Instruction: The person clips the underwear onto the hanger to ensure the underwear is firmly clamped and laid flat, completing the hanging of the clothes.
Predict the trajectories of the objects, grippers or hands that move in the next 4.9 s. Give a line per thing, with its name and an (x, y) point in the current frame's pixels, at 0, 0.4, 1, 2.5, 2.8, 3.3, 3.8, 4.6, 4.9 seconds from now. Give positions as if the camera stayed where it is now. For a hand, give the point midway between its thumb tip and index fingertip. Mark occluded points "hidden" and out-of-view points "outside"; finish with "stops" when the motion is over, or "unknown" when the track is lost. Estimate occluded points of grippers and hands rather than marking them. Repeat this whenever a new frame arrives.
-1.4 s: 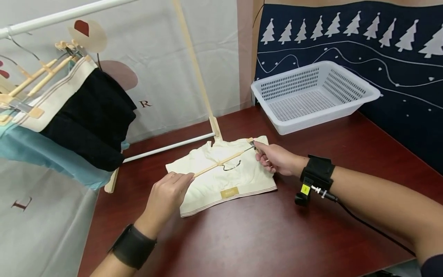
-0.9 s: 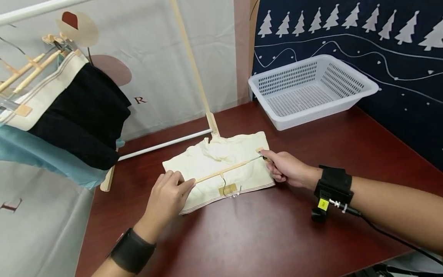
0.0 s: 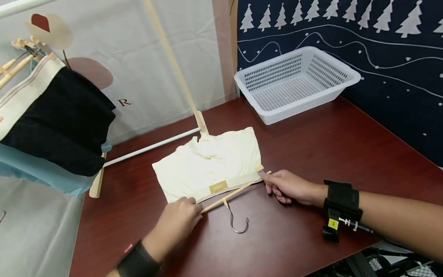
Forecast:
wooden clip hanger: (225, 199) (224, 200) (224, 200) (227, 210) (227, 209) (227, 208) (225, 207) stops
cream underwear: (210, 165) (210, 165) (209, 158) (208, 157) (208, 156) (207, 157) (207, 158) (209, 165) (206, 166)
left hand: (202, 213) (245, 172) (257, 178) (255, 168) (255, 169) (255, 169) (257, 170) (199, 178) (177, 204)
right hand: (267, 187) (265, 187) (263, 188) (268, 189) (267, 188) (267, 186) (264, 188) (233, 203) (202, 223)

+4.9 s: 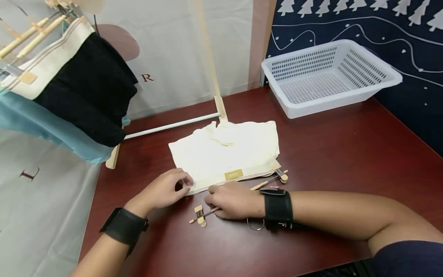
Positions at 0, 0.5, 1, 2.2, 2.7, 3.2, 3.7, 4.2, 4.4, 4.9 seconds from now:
wooden clip hanger: (239, 195) (241, 193) (238, 192) (237, 187) (238, 187) (237, 187) (233, 188) (184, 136) (142, 109) (39, 30)
cream underwear: (225, 154) (226, 154) (225, 154) (224, 153) (224, 153) (224, 155) (222, 155) (199, 152) (161, 147) (90, 91)
left hand: (193, 187) (188, 195) (186, 193) (186, 198) (188, 200) (205, 198) (201, 195) (155, 163) (112, 144) (20, 73)
right hand: (217, 210) (206, 210) (201, 209) (196, 200) (196, 201) (207, 40) (201, 39) (203, 41) stops

